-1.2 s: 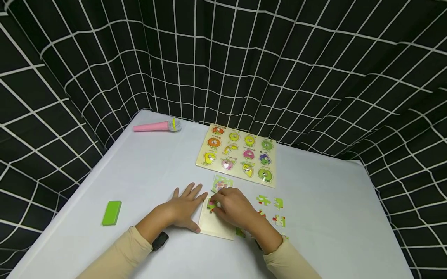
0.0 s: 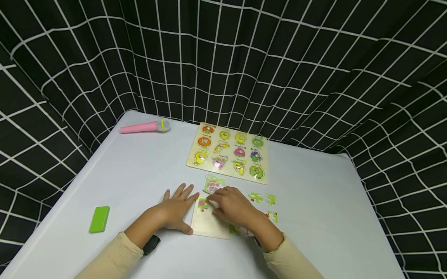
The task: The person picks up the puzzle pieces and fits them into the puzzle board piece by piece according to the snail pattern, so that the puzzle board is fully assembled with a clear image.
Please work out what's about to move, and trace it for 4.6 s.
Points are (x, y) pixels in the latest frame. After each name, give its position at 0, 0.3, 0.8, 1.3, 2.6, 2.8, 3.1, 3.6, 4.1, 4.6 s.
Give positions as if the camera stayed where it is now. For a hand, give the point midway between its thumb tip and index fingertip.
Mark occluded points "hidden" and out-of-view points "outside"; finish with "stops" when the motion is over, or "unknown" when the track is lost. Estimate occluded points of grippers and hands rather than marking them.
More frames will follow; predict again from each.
green edge puzzle piece with small red tab: (256, 198) (255, 198) (255, 198) (255, 198) (213, 207) stops
right hand: (216, 205) (244, 198) (261, 202) (261, 201) (218, 208) (217, 209) (217, 209) (234, 204) (272, 205) (276, 204)

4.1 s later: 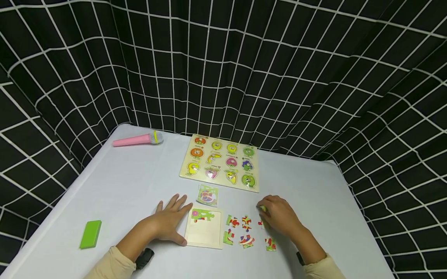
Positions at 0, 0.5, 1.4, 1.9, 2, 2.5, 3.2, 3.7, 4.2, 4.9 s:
green corner puzzle piece with white marks: (263, 208) (264, 208) (243, 208) (220, 217) (218, 217) stops
right hand: (263, 211) (268, 210) (250, 210) (226, 218) (223, 219) (220, 220) (221, 219) (238, 218) (240, 225) (237, 223)

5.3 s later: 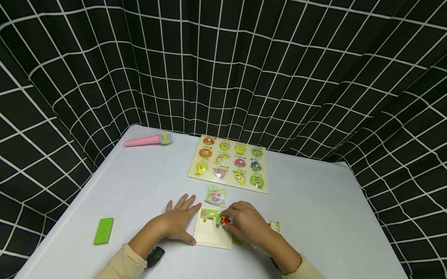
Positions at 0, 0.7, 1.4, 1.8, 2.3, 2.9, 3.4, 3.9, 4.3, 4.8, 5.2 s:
red puzzle piece with green edge: (223, 221) (206, 225) stops
red and yellow centre puzzle piece: (255, 223) (255, 223) (255, 223) (255, 223) (254, 223) (254, 223) (255, 225) (255, 225) (249, 223) (230, 224) (217, 226)
right hand: (228, 222) (210, 227) (209, 226) (210, 226) (231, 223) (256, 224) (261, 226) (261, 226) (255, 224) (236, 225) (225, 227)

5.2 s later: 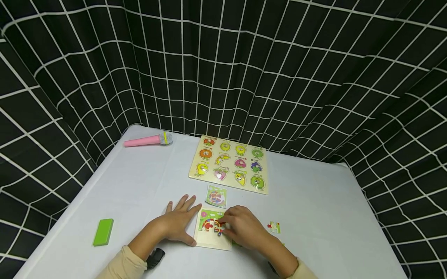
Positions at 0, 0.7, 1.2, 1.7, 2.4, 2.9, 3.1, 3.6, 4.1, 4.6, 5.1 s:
green and cream puzzle piece with red tab: (275, 227) (275, 227) (275, 227) (274, 227) (274, 226) (270, 224) (259, 224) (229, 229) (224, 228) stops
right hand: (225, 228) (219, 228) (226, 227) (261, 225) (280, 229) (277, 228) (266, 227) (236, 231) (229, 232) (229, 232) (242, 236)

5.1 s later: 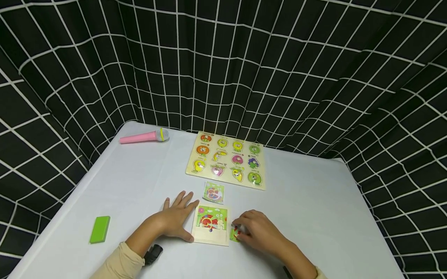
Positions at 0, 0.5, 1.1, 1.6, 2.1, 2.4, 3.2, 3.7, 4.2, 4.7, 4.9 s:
green corner puzzle piece with red and white tip: (235, 234) (235, 234) (229, 227) (202, 231) stops
red and purple striped puzzle piece: hidden hidden hidden hidden hidden hidden (251, 237) (252, 239) (247, 235) (220, 230) (213, 231)
right hand: (239, 232) (239, 238) (234, 229) (208, 234) (205, 235) (206, 235) (252, 238) (257, 242) (252, 238) (225, 233) (217, 234)

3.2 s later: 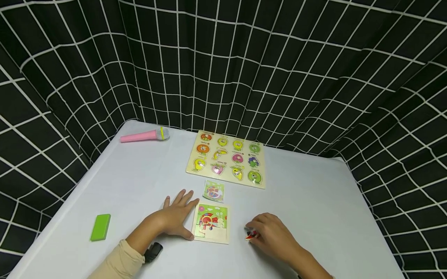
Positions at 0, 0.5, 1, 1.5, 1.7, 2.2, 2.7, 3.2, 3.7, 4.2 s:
red and purple striped puzzle piece: (251, 235) (251, 237) (247, 234) (220, 229) (214, 230) (209, 231) stops
green corner puzzle piece with red patch: (277, 240) (277, 240) (277, 240) (277, 240) (277, 240) (277, 240) (277, 240) (277, 240) (277, 241) (267, 239)
right hand: (252, 236) (257, 240) (252, 236) (225, 231) (217, 232) (213, 234) (221, 234) (261, 240) (277, 244) (268, 241)

